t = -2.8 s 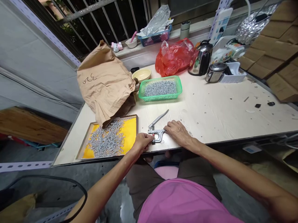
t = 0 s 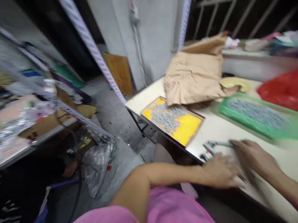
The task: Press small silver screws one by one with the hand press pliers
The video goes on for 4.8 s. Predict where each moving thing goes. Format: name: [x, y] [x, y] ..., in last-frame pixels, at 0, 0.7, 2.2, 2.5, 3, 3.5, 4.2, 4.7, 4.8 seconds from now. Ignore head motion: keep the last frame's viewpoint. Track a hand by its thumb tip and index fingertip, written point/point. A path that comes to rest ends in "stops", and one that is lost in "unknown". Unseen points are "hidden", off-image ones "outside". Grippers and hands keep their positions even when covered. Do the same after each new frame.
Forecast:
silver hand press pliers: [215, 151] [217, 150] [251, 142] [285, 147] [249, 151] [232, 149] [223, 148] stops
small silver screw: hidden hidden [226, 143] [265, 91] hidden hidden hidden hidden hidden
small silver screw: hidden hidden hidden hidden [229, 140] [218, 148] [213, 149] [215, 150] [215, 150]
left hand: [251, 194]/[241, 176] [190, 133]/[188, 134] [232, 141]/[218, 144] [266, 94]/[259, 97] [234, 137]/[226, 133] [218, 147]/[213, 142] [215, 150]/[210, 146] [216, 152]/[211, 149] [216, 151]/[212, 149]
right hand: [238, 149]/[228, 143] [223, 158]/[219, 148] [270, 153]/[257, 148] outside/[289, 152] [265, 164]/[253, 156] [246, 158]/[236, 153] [232, 157]/[228, 152] stops

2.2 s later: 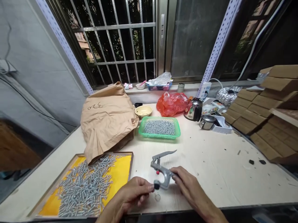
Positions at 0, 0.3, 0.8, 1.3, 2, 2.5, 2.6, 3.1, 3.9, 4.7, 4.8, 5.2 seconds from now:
silver hand press pliers: [165, 172] [178, 164] [172, 174] [165, 180] [162, 183] [161, 185] [161, 185] [161, 184] [161, 183] [161, 184] stops
small silver screw: [155, 185] [152, 127] hidden hidden hidden hidden hidden hidden hidden hidden hidden hidden
small silver screw: hidden hidden [156, 178] [156, 189] [155, 193] [155, 195] [156, 195] hidden hidden [155, 194] [156, 195] [155, 199]
left hand: [155, 182]/[152, 189] [153, 129]/[153, 130] [157, 174]/[153, 170] [156, 188]/[151, 185] [156, 193]/[151, 193] [157, 197]/[152, 197] [157, 197]/[153, 197] [147, 193]/[145, 192] [139, 197]/[139, 201] [158, 192]/[153, 198] [158, 192]/[153, 200] [158, 197]/[152, 205]
right hand: [176, 175]/[170, 174] [187, 172]/[181, 166] [183, 181]/[177, 177] [175, 184]/[169, 181] [170, 188]/[166, 185] [170, 188]/[165, 185] [170, 188]/[166, 185] [170, 186]/[166, 185] [171, 191]/[167, 185] [171, 192]/[167, 186] [171, 192]/[167, 186] [171, 189]/[166, 185]

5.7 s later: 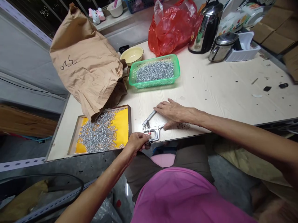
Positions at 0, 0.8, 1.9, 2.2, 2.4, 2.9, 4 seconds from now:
silver hand press pliers: [156, 128] [160, 124] [162, 122] [155, 121] [154, 121] [153, 127] [147, 129]
left hand: [153, 135]/[148, 142] [159, 134]/[158, 120] [162, 128]/[161, 118] [168, 134]/[166, 128] [155, 133]/[154, 124] [115, 134]/[118, 134] [104, 140]/[106, 140]
right hand: [164, 129]/[155, 111] [166, 129]/[163, 119] [166, 124]/[164, 115] [164, 109]/[165, 110] [163, 110]/[159, 108] [161, 131]/[156, 124] [106, 140]/[105, 139]

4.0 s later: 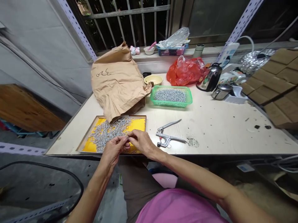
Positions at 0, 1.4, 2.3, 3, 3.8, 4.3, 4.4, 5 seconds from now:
silver hand press pliers: [167, 136] [167, 135] [170, 132] [171, 132] stops
small silver screw: [128, 137] [147, 136] [163, 133] [166, 138] stops
left hand: [130, 138]/[127, 139] [148, 136]/[146, 135] [164, 132]/[162, 134] [168, 136]/[162, 142] [170, 138]/[164, 142] [171, 138]/[164, 142] stops
right hand: [129, 139]/[127, 138] [171, 140]/[170, 137] [178, 134]/[176, 135] stops

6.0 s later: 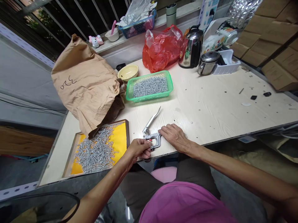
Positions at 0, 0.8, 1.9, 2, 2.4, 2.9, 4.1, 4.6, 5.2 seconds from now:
silver hand press pliers: [155, 134] [157, 139] [159, 139] [159, 139] [159, 139] [160, 138] [160, 136] [166, 137] [167, 131]
small silver screw: [151, 144] [154, 149] [155, 150] [155, 150] [155, 150] [155, 151] hidden hidden hidden
left hand: [155, 143]/[151, 147] [158, 148]/[154, 154] [160, 149]/[155, 153] [160, 149]/[155, 153] [158, 149]/[155, 154] [151, 147]/[151, 152] [160, 140]/[158, 136] [163, 144]/[163, 128] [150, 144]/[150, 134]
right hand: [163, 133]/[162, 134] [165, 137]/[164, 138] [167, 139]/[157, 120] [166, 138]/[156, 120] [166, 139]/[160, 124] [166, 139]/[166, 128] [166, 133]/[165, 134] [167, 137]/[168, 130] [180, 122]/[180, 123]

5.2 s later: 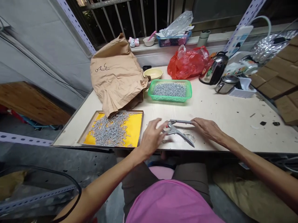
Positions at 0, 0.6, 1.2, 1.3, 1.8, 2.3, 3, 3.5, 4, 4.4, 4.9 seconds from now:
silver hand press pliers: [177, 129] [200, 121] [227, 122] [229, 124] [229, 129] [203, 133] [170, 138] [166, 135] stops
left hand: [165, 132]/[167, 124] [161, 130]/[158, 129] [184, 113]/[187, 111] [188, 110]/[188, 112] [188, 91]/[188, 93] [151, 89]/[153, 89] [123, 123]/[125, 125] [129, 121]/[130, 123] [160, 136]/[156, 140] [161, 137]/[157, 142] [161, 142]/[158, 144]
right hand: [193, 123]/[191, 125] [216, 123]/[210, 123] [232, 127]/[226, 126] [233, 127]/[226, 127] [231, 131]/[226, 129] unknown

